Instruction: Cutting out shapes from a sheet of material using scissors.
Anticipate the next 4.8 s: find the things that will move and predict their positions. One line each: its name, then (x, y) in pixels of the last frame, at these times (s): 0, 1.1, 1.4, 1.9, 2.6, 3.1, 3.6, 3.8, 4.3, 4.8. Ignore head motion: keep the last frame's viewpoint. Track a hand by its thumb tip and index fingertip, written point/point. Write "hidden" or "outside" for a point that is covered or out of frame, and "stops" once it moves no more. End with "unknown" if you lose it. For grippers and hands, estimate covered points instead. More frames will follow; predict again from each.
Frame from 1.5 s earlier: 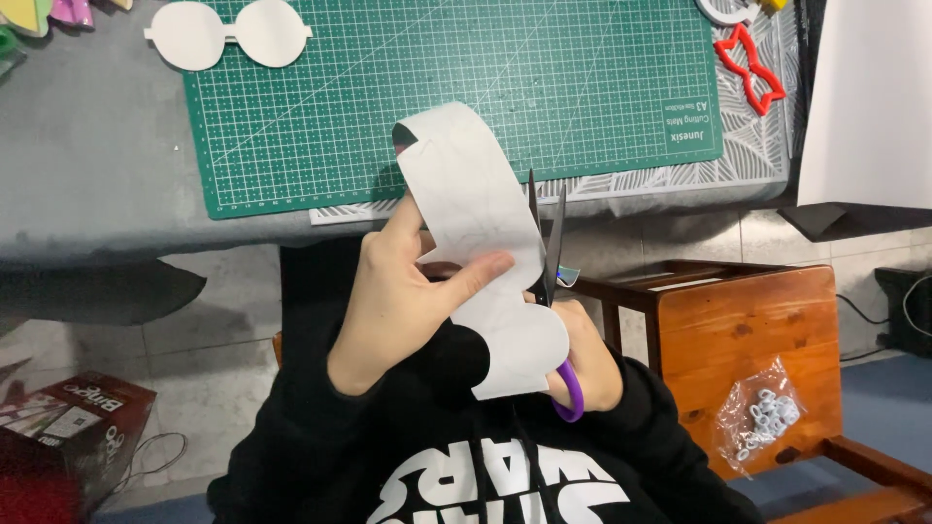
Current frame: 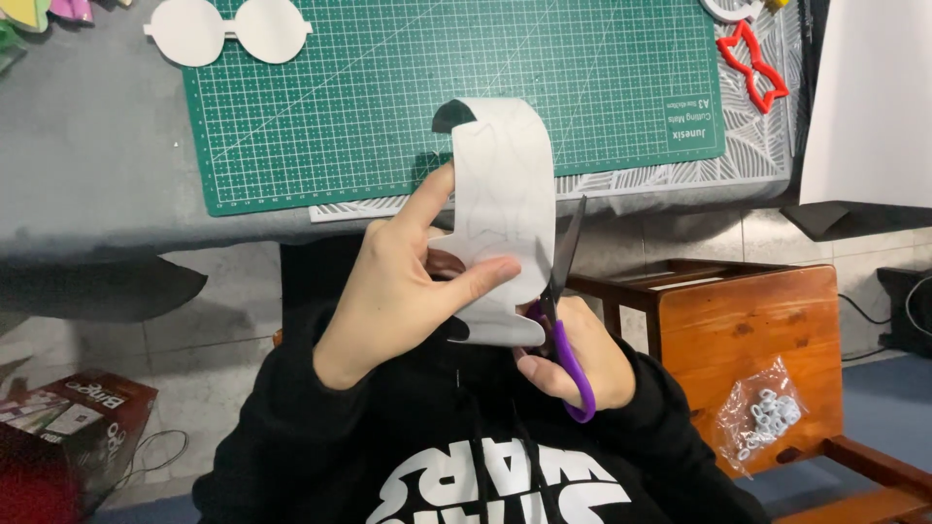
white-backed holographic sheet: (502, 218) (503, 224) (501, 228) (509, 233) (508, 237) (511, 242) (510, 253) (513, 256) stops
left hand: (513, 269)/(484, 155) (510, 279)/(496, 164) (507, 283)/(490, 167) (508, 277)/(499, 169) (505, 281)/(497, 163) (508, 287)/(506, 171) (503, 297)/(516, 185) (507, 302)/(531, 194) (508, 307)/(538, 195) (505, 307)/(531, 192)
right hand: (525, 367)/(512, 333) (538, 371)/(544, 346) (545, 372)/(557, 354) (540, 371)/(547, 345) (551, 373)/(562, 352) (546, 374)/(557, 344) (560, 380)/(587, 351) (558, 384)/(572, 346) (567, 384)/(590, 348) (570, 382)/(600, 350)

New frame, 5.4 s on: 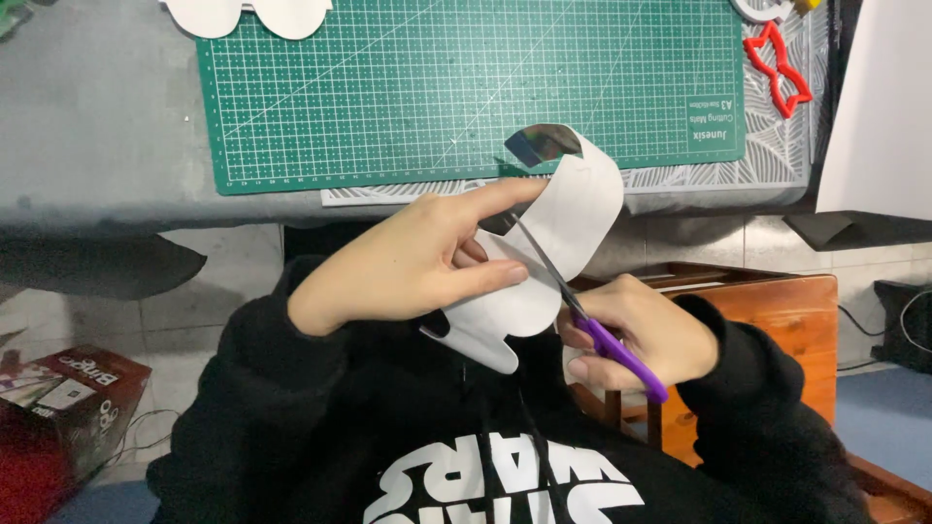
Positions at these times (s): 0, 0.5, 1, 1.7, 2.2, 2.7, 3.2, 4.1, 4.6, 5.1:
purple-handled scissors: (578, 313) (569, 346) (565, 347) (557, 333) (556, 301) (560, 308) (564, 309) (528, 288) (546, 284) (550, 286)
white-backed holographic sheet: (536, 255) (550, 251) (548, 253) (547, 246) (528, 260) (522, 265) (526, 265) (481, 192) (488, 172) (492, 175)
left hand: (523, 279)/(553, 183) (542, 289)/(539, 179) (539, 291)/(538, 175) (538, 292)/(528, 243) (512, 263)/(496, 265) (513, 265)/(495, 271) (516, 269)/(495, 276) (510, 243)/(504, 243) (500, 240)/(468, 253) (505, 244)/(459, 265)
right hand: (576, 374)/(602, 347) (557, 391)/(514, 285) (542, 384)/(517, 283) (529, 365)/(507, 320) (568, 380)/(565, 348) (569, 382)/(588, 350) (569, 382)/(594, 351) (521, 366)/(507, 337) (558, 370)/(558, 328) (554, 367)/(582, 330)

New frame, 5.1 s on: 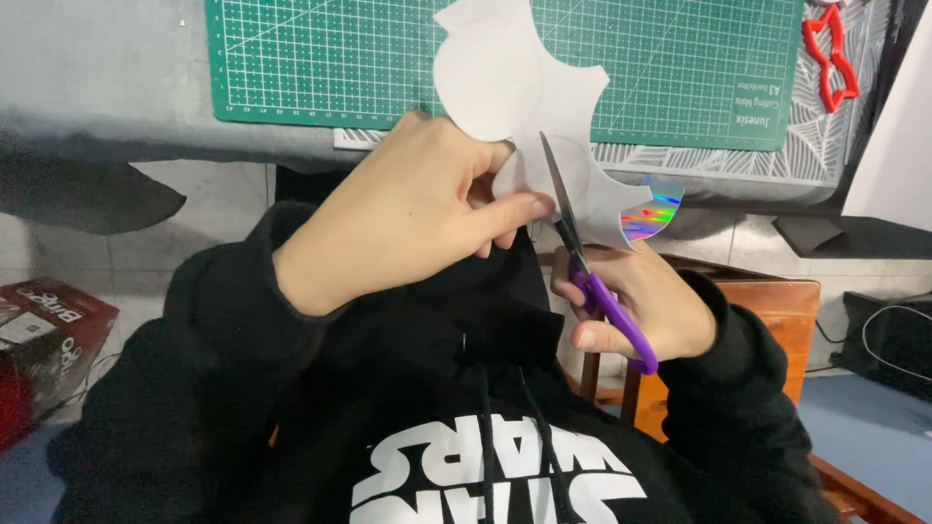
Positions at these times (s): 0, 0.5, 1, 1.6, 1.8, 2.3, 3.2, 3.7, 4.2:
purple-handled scissors: (575, 259) (578, 261) (579, 262) (561, 257) (562, 258) (565, 259) (584, 255) (587, 246) (604, 226)
white-backed holographic sheet: (539, 128) (540, 128) (536, 131) (508, 168) (510, 170) (506, 162) (570, 183) (572, 171) (585, 140)
left hand: (544, 207)/(488, 226) (545, 211)/(500, 224) (545, 203)/(518, 220) (555, 216)/(538, 241) (553, 221)/(536, 244) (547, 221)/(531, 229) (581, 429)/(590, 422) outside unknown
right hand: (578, 342)/(599, 308) (576, 343)/(605, 310) (574, 344)/(604, 313) (555, 348)/(511, 305) (561, 350)/(509, 303) (566, 345)/(526, 313) (571, 331)/(546, 312) (576, 329)/(548, 311) (592, 312)/(557, 295)

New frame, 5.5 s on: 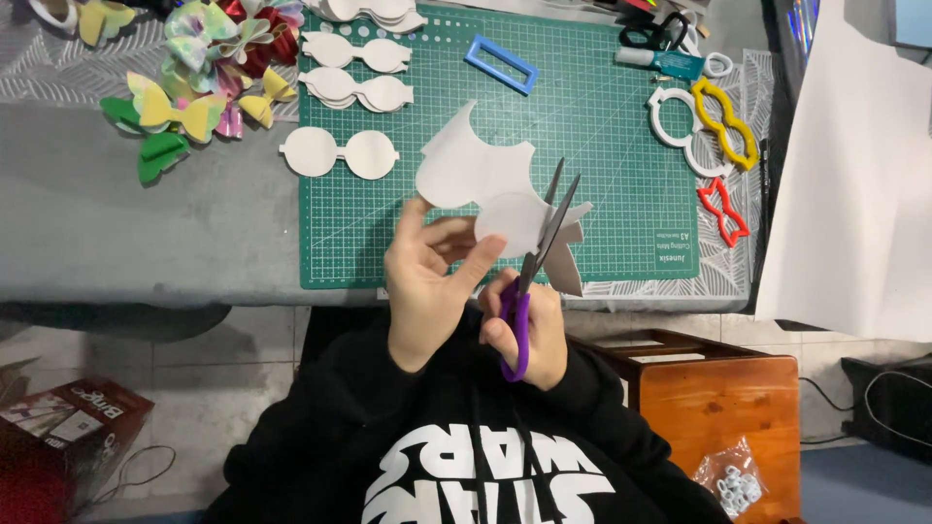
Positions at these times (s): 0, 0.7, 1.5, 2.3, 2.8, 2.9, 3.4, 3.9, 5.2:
purple-handled scissors: (527, 275) (535, 267) (543, 274) (549, 279) (547, 277) (547, 278) (552, 282) stops
white-backed holographic sheet: (495, 189) (491, 174) (494, 173) (503, 175) (511, 178) (513, 179) (515, 181) (520, 182) (532, 188)
left hand: (498, 240)/(461, 186) (515, 233)/(498, 220) (513, 240)/(495, 200) (510, 249)/(504, 193) (520, 246)/(499, 186) (522, 247)/(506, 180) (520, 250)/(507, 180) (523, 241)/(509, 146) (523, 240)/(519, 126)
right hand: (487, 325)/(499, 318) (512, 332)/(498, 299) (523, 342)/(511, 311) (533, 351)/(536, 332) (531, 352)/(529, 319) (535, 353)/(525, 314) (538, 355)/(544, 330) (538, 355)/(539, 326) (547, 356)/(555, 324)

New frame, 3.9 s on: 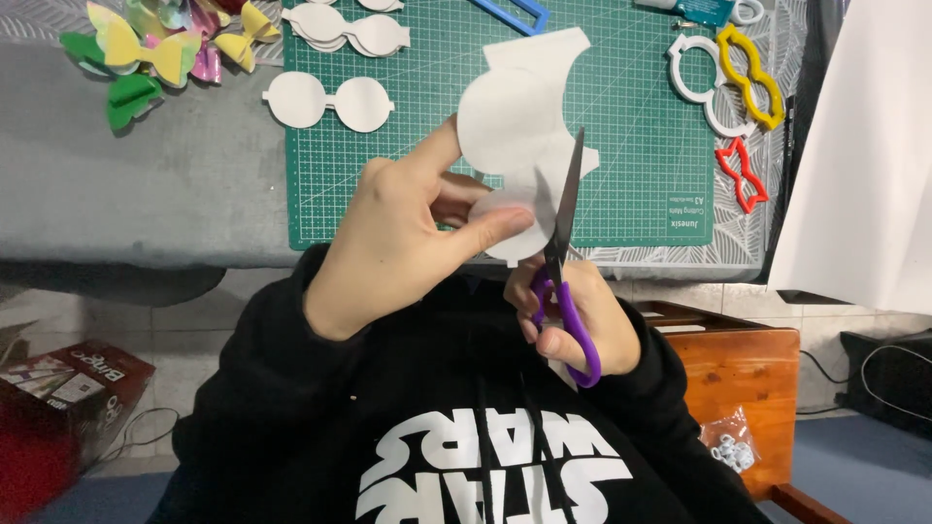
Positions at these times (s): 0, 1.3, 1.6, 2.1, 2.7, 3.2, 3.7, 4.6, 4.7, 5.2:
purple-handled scissors: (555, 266) (562, 265) (564, 264) (569, 267) (570, 266) (578, 260) (578, 256) (585, 263) stops
white-backed holographic sheet: (524, 157) (538, 163) (542, 166) (546, 171) (548, 178) (553, 177) (559, 181) (556, 202) stops
left hand: (526, 220)/(513, 118) (527, 220)/(525, 95) (526, 223)/(527, 97) (523, 229)/(535, 96) (520, 235)/(543, 106) (519, 224)/(540, 107) (515, 220)/(552, 95) (520, 241)/(560, 116) (520, 241)/(560, 117) (516, 236)/(559, 131)
right hand: (540, 343)/(540, 313) (550, 344)/(556, 311) (553, 344)/(559, 311) (558, 352)/(581, 314) (575, 350)/(588, 308) (579, 346)/(611, 307) (589, 341)/(596, 289) (589, 347)/(625, 298) stops

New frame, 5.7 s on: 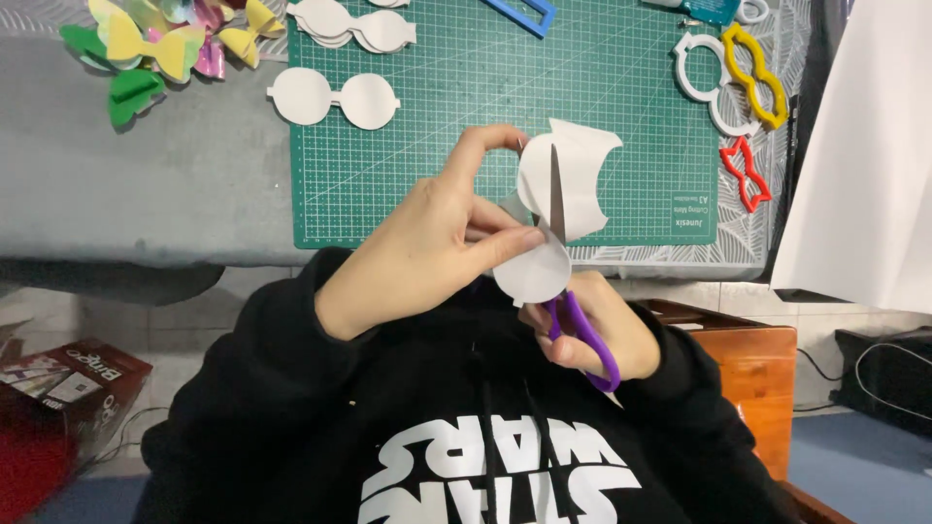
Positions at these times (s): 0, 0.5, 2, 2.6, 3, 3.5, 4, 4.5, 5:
purple-handled scissors: (565, 288) (545, 274) (559, 255) (555, 255) (562, 256) (554, 262) (558, 262) (562, 260) (568, 253)
left hand: (536, 238)/(526, 143) (528, 231)/(517, 224) (540, 246)/(542, 231) (542, 242)/(535, 227) (555, 212)/(543, 182) (552, 222)/(542, 227) (550, 219)/(554, 213) (550, 213)/(557, 218) (549, 216)/(554, 204)
right hand: (554, 347)/(558, 328) (529, 350)/(512, 321) (527, 352)/(519, 322) (524, 348)/(525, 327) (531, 341)/(528, 314) (540, 339)/(510, 305) (558, 344)/(506, 302) (566, 340)/(520, 310) (577, 343)/(520, 304)

